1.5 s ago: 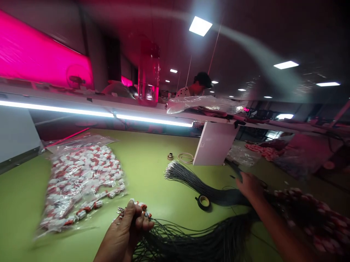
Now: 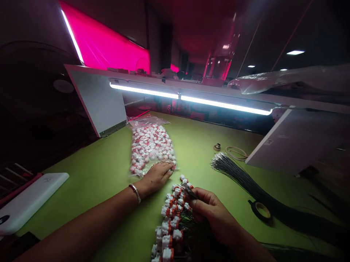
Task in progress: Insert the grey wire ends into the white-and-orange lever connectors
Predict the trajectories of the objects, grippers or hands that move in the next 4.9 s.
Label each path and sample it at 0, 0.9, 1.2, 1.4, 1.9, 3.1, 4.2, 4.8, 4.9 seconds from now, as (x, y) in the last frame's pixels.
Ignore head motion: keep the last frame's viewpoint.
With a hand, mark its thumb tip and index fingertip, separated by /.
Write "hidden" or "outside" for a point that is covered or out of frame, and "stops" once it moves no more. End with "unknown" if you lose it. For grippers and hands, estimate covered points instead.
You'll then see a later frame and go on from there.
bundle of grey wires with connectors: (198, 229) (198, 228) (196, 227) (195, 227) (195, 229) (194, 235) (193, 236) (194, 225) (194, 225)
white-and-orange lever connector: hidden (175, 188) (181, 197) (180, 200) (182, 204) (184, 211) (183, 214) hidden hidden
left hand: (173, 172)/(177, 168) (179, 192)/(179, 185) (186, 200)/(184, 191) (187, 206)/(185, 196) (187, 213)/(183, 201) (189, 219)/(187, 212) (189, 221)/(185, 214) (159, 191)/(161, 189) (160, 189)/(162, 190)
right hand: (188, 201)/(188, 204) (192, 198)/(195, 201) (189, 201)/(190, 204) (191, 201)/(191, 205) (191, 199)/(194, 210) (189, 205)/(191, 216) (189, 207)/(189, 218) (191, 196)/(195, 202) (191, 198)/(195, 204)

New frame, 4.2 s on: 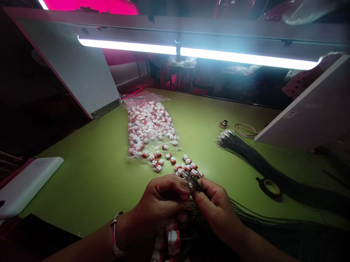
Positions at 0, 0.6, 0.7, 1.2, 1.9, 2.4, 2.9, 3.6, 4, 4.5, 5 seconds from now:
bundle of grey wires with connectors: (197, 220) (198, 209) (198, 209) (196, 212) (196, 214) (196, 216) (197, 214) (196, 217) stops
white-and-orange lever connector: (157, 168) (158, 168) (159, 169) (179, 180) (181, 183) (183, 187) (184, 189) (188, 191) stops
left hand: (192, 205)/(188, 198) (159, 172)/(161, 170) (160, 171)/(162, 171) (181, 181)/(182, 176) (185, 176)/(189, 187) (185, 180)/(187, 186) (187, 184)/(185, 186) (191, 193)/(188, 191) (188, 190)/(187, 189) (187, 192)/(186, 190) (189, 192)/(186, 193)
right hand: (192, 190)/(193, 199) (194, 179)/(199, 184) (194, 181)/(199, 186) (193, 183)/(195, 190) (191, 186)/(190, 195) (191, 187)/(193, 198) (189, 185)/(193, 197) (188, 189)/(191, 198) (192, 186)/(195, 199) (191, 187)/(193, 199) (191, 190)/(192, 201)

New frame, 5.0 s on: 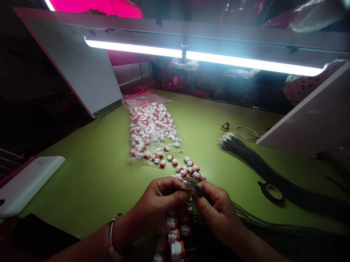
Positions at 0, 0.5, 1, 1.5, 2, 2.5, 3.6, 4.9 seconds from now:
bundle of grey wires with connectors: (198, 221) (198, 221) (202, 210) (200, 215) (200, 217) (199, 218) (198, 219) (198, 228)
white-and-orange lever connector: (162, 163) (162, 163) (162, 163) (165, 167) (181, 181) (184, 187) (188, 191) (189, 195)
left hand: (192, 195)/(188, 196) (192, 199)/(190, 197) (187, 198)/(186, 198) (169, 168)/(171, 166) (184, 179)/(182, 182) (185, 181)/(188, 187) (191, 190)/(186, 191) (191, 194)/(187, 195)
right hand: (194, 193)/(195, 205) (195, 193)/(196, 205) (203, 177)/(203, 186) (195, 184)/(194, 191) (193, 185)/(200, 199) (193, 187)/(193, 197) (191, 189)/(194, 200) (193, 195)/(194, 206)

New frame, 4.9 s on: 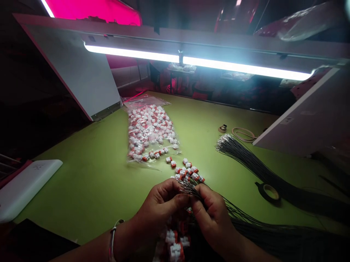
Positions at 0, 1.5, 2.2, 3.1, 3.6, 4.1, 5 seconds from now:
bundle of grey wires with connectors: (196, 229) (207, 220) (203, 216) (197, 220) (198, 222) stops
white-and-orange lever connector: (173, 164) (173, 164) (169, 164) (183, 187) (185, 191) (188, 195) (188, 196)
left hand: (189, 195)/(185, 197) (186, 199)/(185, 197) (174, 167)/(174, 165) (185, 187)/(183, 184) (186, 190)/(183, 186) (190, 200)/(185, 193) (189, 199)/(184, 194)
right hand: (191, 196)/(193, 207) (196, 187)/(195, 196) (199, 180)/(201, 187) (193, 190)/(194, 197) (193, 191)/(197, 203) (191, 191)/(197, 203) (191, 192)/(191, 203)

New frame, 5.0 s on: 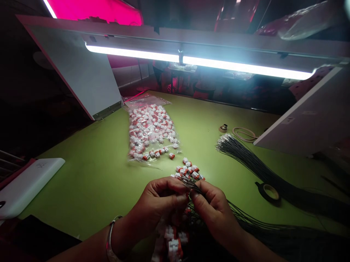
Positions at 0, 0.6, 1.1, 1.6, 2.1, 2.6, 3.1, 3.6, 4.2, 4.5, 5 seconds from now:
bundle of grey wires with connectors: (196, 222) (200, 214) (199, 214) (199, 214) (197, 216) (197, 217) (197, 219) (195, 223) (194, 226) (195, 225) (198, 213)
white-and-orange lever connector: (172, 156) (172, 156) (171, 156) (179, 182) (177, 189) (179, 192) (180, 197) (181, 198) (181, 201) (181, 200) hidden
left hand: (188, 198)/(184, 192) (181, 189)/(182, 187) (173, 161)/(174, 163) (186, 187)/(184, 179) (188, 200)/(184, 182) (188, 202)/(183, 189) (187, 206)/(185, 199) (188, 207)/(185, 200) (189, 210)/(184, 205) (187, 208)/(184, 205) (164, 157)/(167, 151)
right hand: (191, 191)/(191, 201) (199, 177)/(201, 189) (196, 180)/(198, 184) (195, 181)/(195, 190) (192, 184)/(198, 195) (195, 184)/(199, 195) (191, 189)/(192, 199) (188, 193)/(191, 205) (190, 198)/(191, 209) (191, 191)/(193, 202) (197, 180)/(199, 193)

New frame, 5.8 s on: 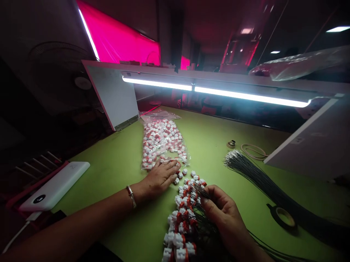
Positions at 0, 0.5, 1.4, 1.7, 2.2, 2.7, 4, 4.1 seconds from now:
bundle of grey wires with connectors: (201, 226) (204, 231) (205, 231) (204, 234) (202, 237) stops
white-and-orange lever connector: hidden (179, 172) (191, 197) (192, 199) (194, 203) (193, 204) (195, 210) (194, 208)
left hand: (175, 177)/(182, 167) (181, 181)/(180, 186) (192, 194)/(193, 191) (193, 196)/(193, 195) (196, 200)/(192, 201) (196, 203)/(191, 204) (198, 212)/(194, 210) (198, 211)/(192, 210)
right hand: (201, 196)/(203, 201) (200, 201)/(202, 207) (201, 203)/(203, 212) (203, 210)/(207, 219) (209, 221)/(204, 223) (203, 211)/(203, 221) (201, 216)/(201, 224) (201, 213)/(201, 223)

